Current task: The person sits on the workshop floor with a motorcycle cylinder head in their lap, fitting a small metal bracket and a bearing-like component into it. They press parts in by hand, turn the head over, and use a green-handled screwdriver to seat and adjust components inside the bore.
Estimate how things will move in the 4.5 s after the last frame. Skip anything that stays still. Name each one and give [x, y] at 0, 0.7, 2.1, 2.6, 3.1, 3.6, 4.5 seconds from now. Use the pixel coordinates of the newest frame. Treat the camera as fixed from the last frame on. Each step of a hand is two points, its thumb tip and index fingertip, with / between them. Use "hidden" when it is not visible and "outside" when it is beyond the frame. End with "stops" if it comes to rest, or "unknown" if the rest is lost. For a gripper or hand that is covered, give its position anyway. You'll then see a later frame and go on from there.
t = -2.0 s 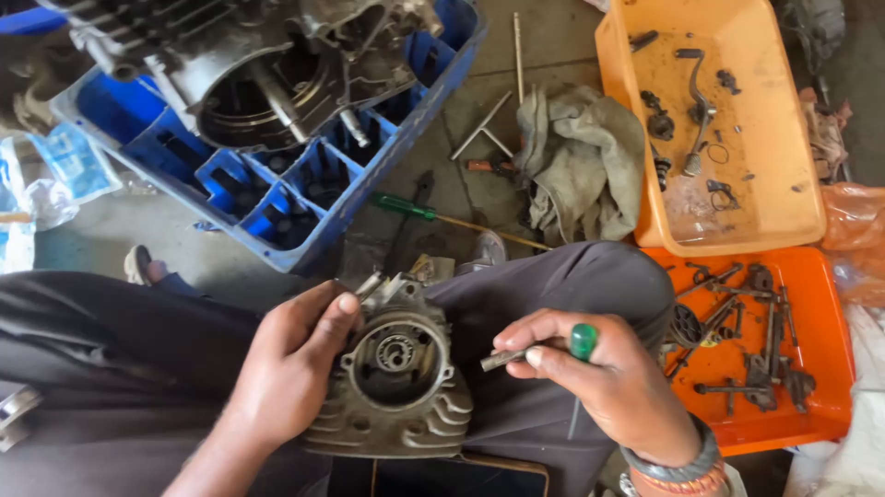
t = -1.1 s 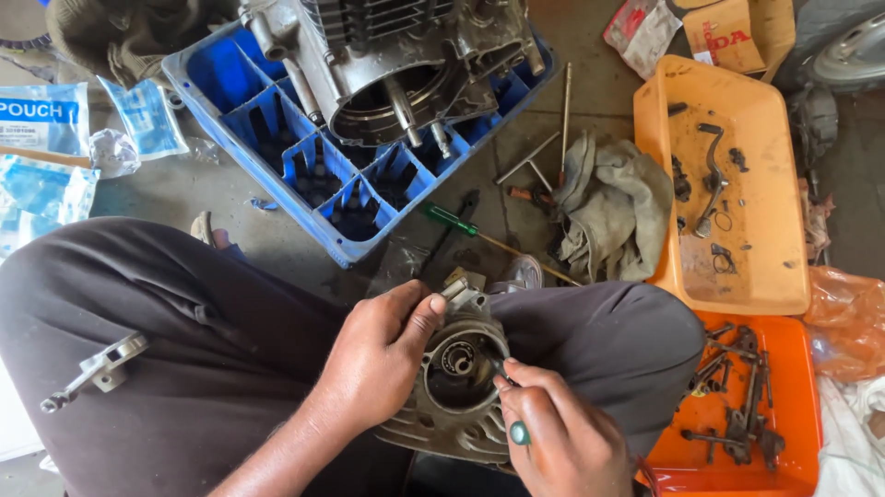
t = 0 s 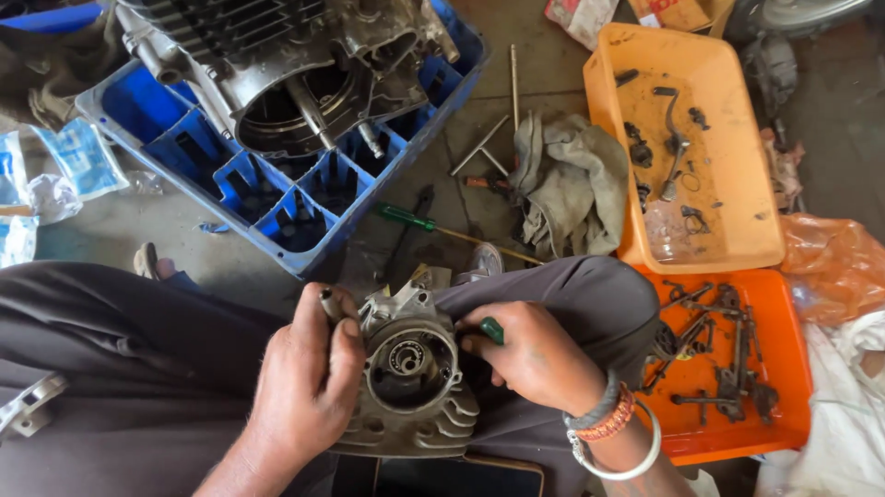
finned metal cylinder head: [408, 376] [419, 362] [419, 358] [421, 360] [421, 360] [412, 382] [408, 383]
short steel pin: [332, 304] hidden hidden hidden hidden [338, 288] [360, 293]
left hand: [350, 319]/[349, 314] [428, 394]/[448, 348] [444, 389]/[455, 354] [455, 396]/[453, 363] [442, 390]/[455, 361] [377, 297]/[368, 292] [385, 292]/[398, 310]
right hand: [465, 344]/[461, 338] [468, 335]/[468, 337] [471, 337]/[465, 325] [473, 343]/[463, 330] [471, 339]/[478, 330] [476, 349]/[464, 327] [465, 347]/[451, 331]

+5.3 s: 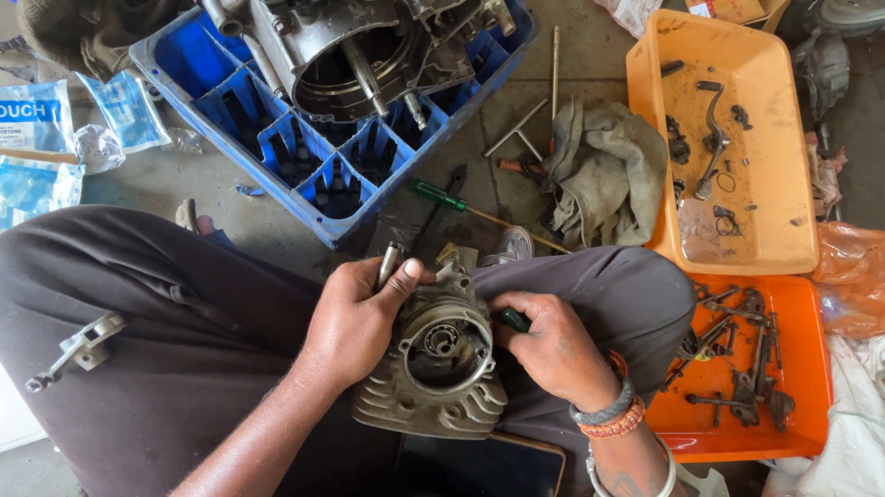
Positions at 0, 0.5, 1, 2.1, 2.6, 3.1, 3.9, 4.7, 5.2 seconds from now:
finned metal cylinder head: [436, 356] [437, 357] [437, 358] [461, 280] [498, 246] [502, 239] [451, 317] [447, 318] [431, 333]
short green-handled screwdriver: [513, 319] [539, 356] [550, 349] hidden hidden hidden [532, 306] [514, 302] [512, 304]
short steel pin: [389, 265] [389, 266] [390, 272] outside [110, 418] outside hidden hidden hidden
left hand: [420, 264]/[432, 285] [421, 263]/[431, 283] [424, 271]/[433, 288] outside [112, 433]/[92, 436] outside [473, 348]/[492, 300] [482, 363]/[482, 339] [452, 381]/[459, 342]
right hand: [490, 329]/[482, 316] [483, 356]/[497, 337] [500, 348]/[499, 347] [511, 270]/[504, 256] [568, 193]/[547, 190] [567, 209]/[547, 214] [509, 307]/[502, 283] [504, 312]/[492, 298] [495, 314]/[484, 299]

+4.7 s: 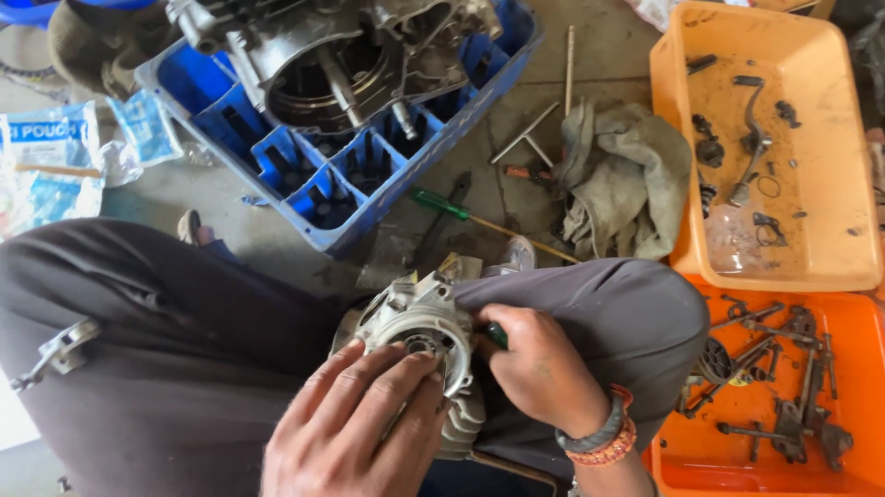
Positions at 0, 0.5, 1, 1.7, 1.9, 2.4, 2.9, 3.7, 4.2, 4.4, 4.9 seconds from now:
finned metal cylinder head: [415, 352] [403, 365] [405, 368] [402, 364] [399, 363] [400, 368] [398, 364] [397, 366] [399, 362] stops
short green-handled screwdriver: [495, 334] [497, 335] [499, 335] [497, 335] [496, 334] [496, 335] [496, 330] [497, 328] [497, 327] [498, 324] [508, 321]
left hand: [437, 404]/[434, 380] [412, 419]/[416, 381] [422, 414]/[423, 376] [426, 420]/[442, 358] [434, 405]/[445, 346] [438, 398]/[439, 349] [446, 399]/[445, 368] [447, 395]/[445, 362] [451, 388]/[445, 360] [453, 394]/[452, 360] [455, 394]/[447, 375]
right hand: [484, 344]/[473, 329] [478, 345]/[468, 328] [473, 344]/[466, 331] [472, 345]/[467, 334] [474, 346]/[467, 334] [471, 341]/[466, 330] [469, 338]/[467, 326] [473, 337]/[469, 323] [471, 332]/[470, 312] [473, 329]/[472, 309] [479, 332]/[481, 318]

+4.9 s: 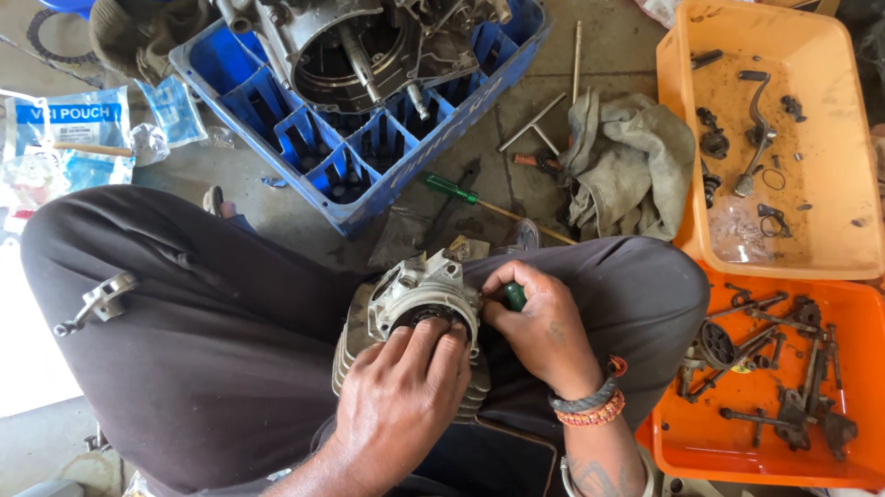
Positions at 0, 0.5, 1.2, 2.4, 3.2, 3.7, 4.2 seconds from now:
finned metal cylinder head: [415, 331] [418, 329] [427, 325] [411, 329] [411, 334] [411, 346] [524, 277]
left hand: [461, 356]/[454, 336] [460, 347]/[453, 324] [450, 338]/[450, 325] [434, 357]/[442, 328] [440, 376]/[437, 342] [415, 431]/[414, 408] outside
right hand: [485, 305]/[488, 292] [483, 311]/[486, 298] [484, 308]/[482, 291] [475, 310]/[477, 297] [477, 311]/[477, 297] [484, 296]/[488, 276] [582, 240]/[566, 241]

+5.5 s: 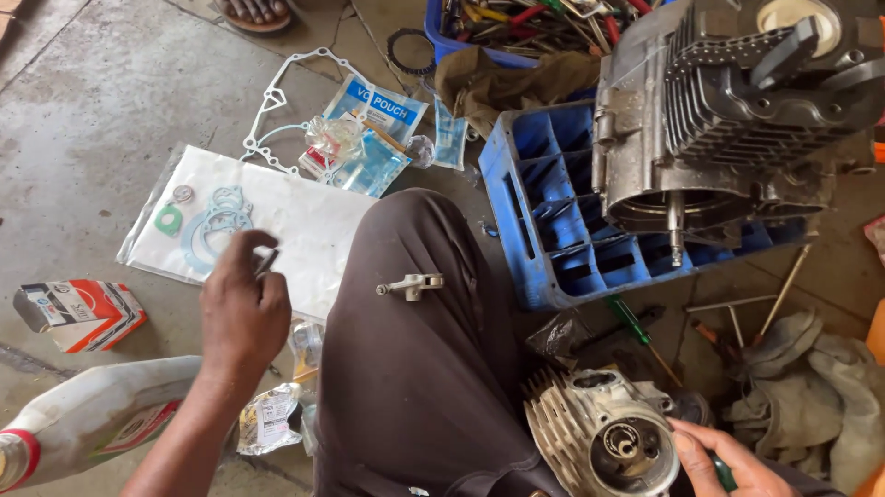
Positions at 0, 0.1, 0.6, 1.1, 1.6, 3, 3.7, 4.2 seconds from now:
finned metal cylinder head: [606, 433] [603, 434] [591, 462] [589, 469] [590, 465] [610, 433] [590, 401] [597, 421]
short green-handled screwdriver: [723, 474] [720, 475] outside outside outside [718, 482] [694, 451] [693, 469]
small metal rocker arm bracket: [411, 286] [411, 286] [405, 288] [577, 383] [586, 381] [569, 328] [558, 338] [571, 342]
short steel pin: [265, 262] [307, 263] [375, 292] hidden hidden [532, 309] [515, 318] [530, 323]
left hand: [267, 274]/[261, 244] [299, 273]/[310, 243] [388, 298]/[378, 285] [545, 385]/[550, 373] [589, 391]/[583, 375] [551, 319]/[548, 341] [539, 321]/[541, 342] [549, 325]/[549, 337]
right hand: [687, 434]/[683, 418] [681, 434]/[679, 423] [649, 474]/[668, 441] outside/[662, 462] [648, 482]/[660, 441] [689, 454]/[697, 420] [669, 424]/[677, 395] [676, 449]/[678, 418]

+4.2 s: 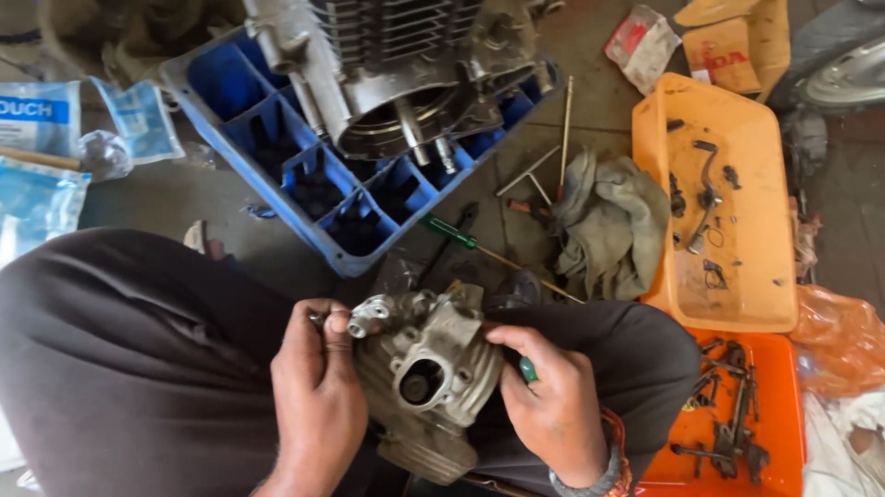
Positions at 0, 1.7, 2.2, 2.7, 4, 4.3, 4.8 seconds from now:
short green-handled screwdriver: [528, 370] [819, 371] hidden hidden [675, 424] [643, 299] [591, 232]
small metal rocker arm bracket: [368, 316] [394, 291] [390, 294] [387, 299] [391, 296] [382, 297] [375, 297]
short steel pin: [317, 318] [345, 284] [342, 288] [341, 293] [347, 286] [337, 295] [331, 290]
steel T-handle socket wrench: [541, 191] [807, 326] [637, 381] [560, 406] [628, 354] [644, 326] [584, 217]
left hand: [338, 308]/[349, 317] [367, 284]/[370, 301] [370, 290]/[371, 280] [359, 292]/[364, 310] [366, 289]/[366, 301] [359, 291]/[358, 307] [353, 288]/[352, 300]
right hand: [511, 357]/[501, 328] [786, 344]/[772, 278] unknown

